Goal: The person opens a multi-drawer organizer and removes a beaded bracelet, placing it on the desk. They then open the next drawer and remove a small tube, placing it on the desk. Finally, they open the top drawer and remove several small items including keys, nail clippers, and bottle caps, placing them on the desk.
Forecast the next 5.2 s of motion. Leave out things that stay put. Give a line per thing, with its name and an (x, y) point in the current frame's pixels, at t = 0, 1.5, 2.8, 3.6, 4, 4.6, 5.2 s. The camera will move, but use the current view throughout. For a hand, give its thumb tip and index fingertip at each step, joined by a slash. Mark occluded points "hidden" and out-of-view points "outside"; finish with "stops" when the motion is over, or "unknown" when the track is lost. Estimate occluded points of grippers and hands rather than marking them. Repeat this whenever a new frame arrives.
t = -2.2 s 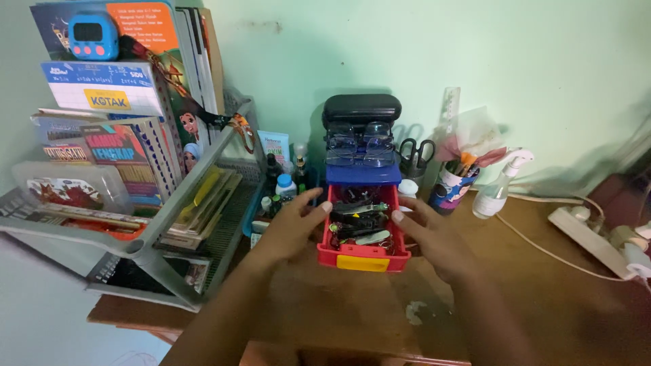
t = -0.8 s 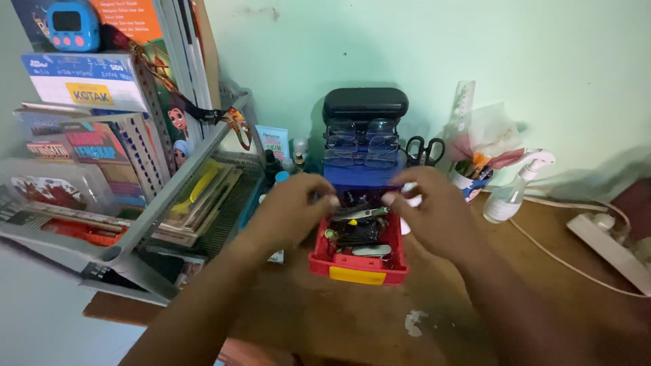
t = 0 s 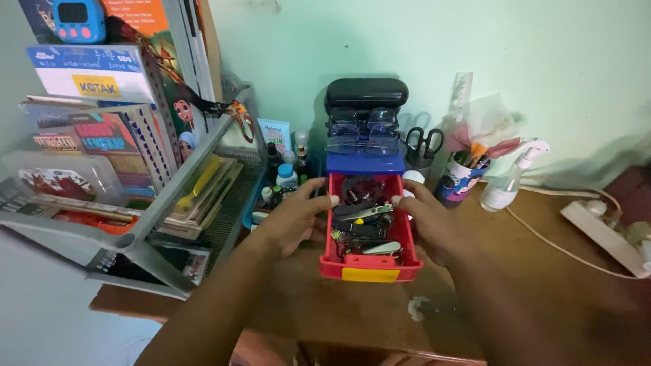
red plastic drawer with yellow handle: (368, 230) (424, 290) (427, 284) stops
black wristwatch: (362, 190) (362, 190) (558, 276) (556, 282) (537, 275) (552, 276) (555, 248)
left hand: (341, 198)/(330, 181) (407, 266)/(402, 253) (518, 283)/(529, 281) (523, 294)/(513, 294) (498, 285)/(497, 287) (532, 286)/(544, 278) (544, 259)/(552, 250)
right hand: (394, 198)/(397, 184) (451, 271)/(451, 263) (537, 289)/(534, 284) (548, 292)/(541, 284) (533, 296)/(530, 270) (552, 286)/(547, 273) (547, 265)/(544, 246)

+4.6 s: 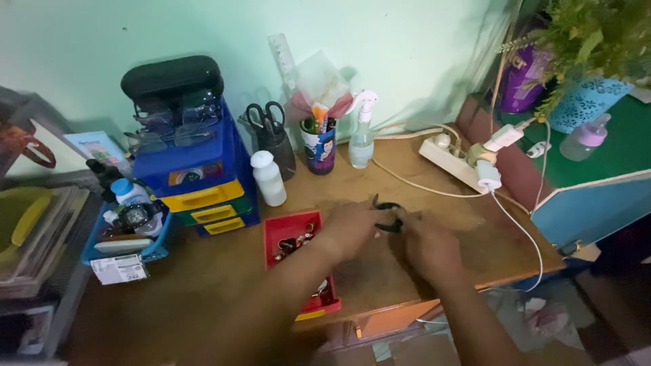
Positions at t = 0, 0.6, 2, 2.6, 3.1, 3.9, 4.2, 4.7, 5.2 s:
black wristwatch: (388, 216) (383, 191) (171, 53) stops
left hand: (379, 229)/(391, 218) (376, 202)/(385, 191) (144, 57)/(138, 42) (138, 52)/(136, 39) (142, 48)/(135, 24) (154, 66)/(144, 38) (233, 107)/(220, 73) (294, 199)/(290, 169) (278, 266)/(267, 236)
right hand: (399, 223)/(398, 211) (392, 205)/(388, 188) (167, 50)/(164, 29) (158, 51)/(146, 30) (164, 49)/(154, 41) (209, 70)/(202, 40) (245, 112)/(235, 80) (304, 200)/(296, 177) (311, 263)/(317, 233)

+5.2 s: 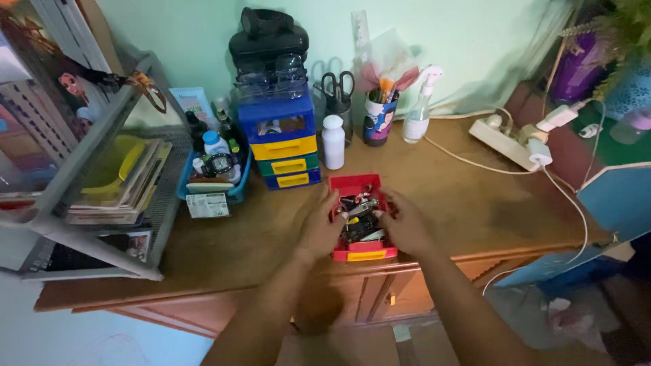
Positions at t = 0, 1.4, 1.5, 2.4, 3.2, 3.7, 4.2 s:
large silver nail clipper: (360, 208) (366, 205) (379, 194) (447, 216) stops
left hand: (345, 212)/(335, 188) (358, 205)/(365, 209) (366, 204)/(372, 206) (430, 219)/(430, 220) (341, 226)/(345, 229) (336, 221)/(335, 230) (372, 210)/(366, 212)
right hand: (374, 212)/(379, 189) (379, 203)/(373, 197) (391, 198)/(383, 187) (451, 220)/(447, 214) (372, 232)/(370, 228) (373, 236)/(366, 227) (392, 204)/(378, 198)

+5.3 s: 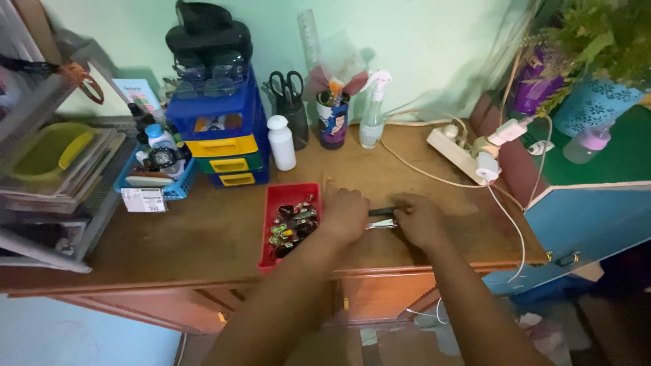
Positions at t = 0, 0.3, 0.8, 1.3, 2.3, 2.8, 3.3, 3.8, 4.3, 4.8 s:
black clipper with white label: hidden hidden hidden hidden hidden hidden hidden hidden (321, 184) (374, 184)
small silver-green nail clipper: hidden hidden hidden (320, 201) (382, 231) stops
left hand: (364, 217)/(358, 216) (316, 188)/(316, 190) (291, 221)/(289, 205) (308, 204)/(312, 201) (369, 242)/(372, 237) (326, 219)/(335, 218) (282, 239)/(280, 244) (276, 246)/(267, 252) (319, 195)/(323, 183) (362, 201)/(366, 194)
right hand: (394, 210)/(389, 200) (354, 200)/(343, 185) (311, 221)/(307, 210) (330, 206)/(323, 195) (391, 236)/(386, 227) (388, 238)/(380, 226) (306, 241)/(304, 235) (289, 233)/(285, 226) (315, 198)/(317, 164) (376, 188)/(378, 172)

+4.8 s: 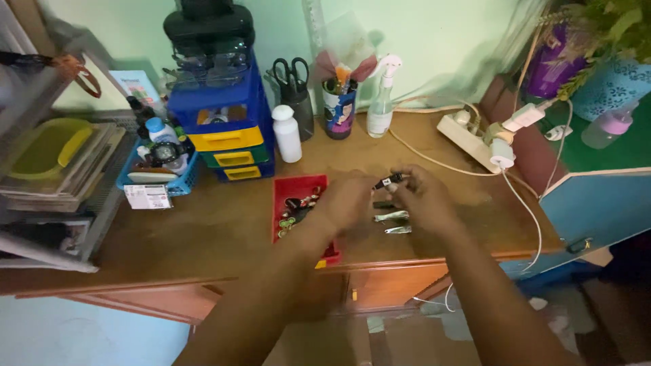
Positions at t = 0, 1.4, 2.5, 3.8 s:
black clipper with white label: (388, 182) (386, 195) stops
white nail clipper with keyring: (313, 246) (313, 246) hidden (380, 179)
left hand: (376, 200)/(380, 193) (308, 215)/(309, 212) (287, 242)/(297, 237) (365, 176)/(367, 171)
right hand: (390, 186)/(391, 169) (328, 201)/(321, 194) (314, 231)/(310, 230) (403, 186)/(398, 179)

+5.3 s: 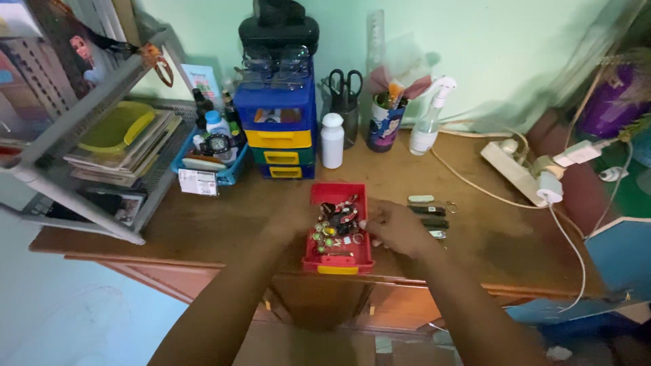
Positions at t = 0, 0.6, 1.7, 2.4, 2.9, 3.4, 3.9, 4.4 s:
red plastic drawer with yellow handle: (338, 228) (313, 230) (299, 231) stops
dark red beaded bracelet: (340, 213) (340, 213) (340, 213) (334, 214) (325, 202) (319, 201) (337, 199) (379, 203)
left hand: (336, 205)/(333, 184) (291, 210)/(295, 198) (290, 209)/(293, 197) (311, 214)/(311, 214) (307, 201)/(307, 192) (305, 194)/(310, 186) (328, 192)/(331, 185) (371, 214)/(370, 194)
right hand: (360, 223)/(364, 212) (335, 228)/(341, 216) (318, 208)/(315, 201) (320, 205)/(320, 207) (312, 201)/(305, 186) (310, 194)/(310, 181) (329, 211)/(331, 180) (380, 217)/(379, 188)

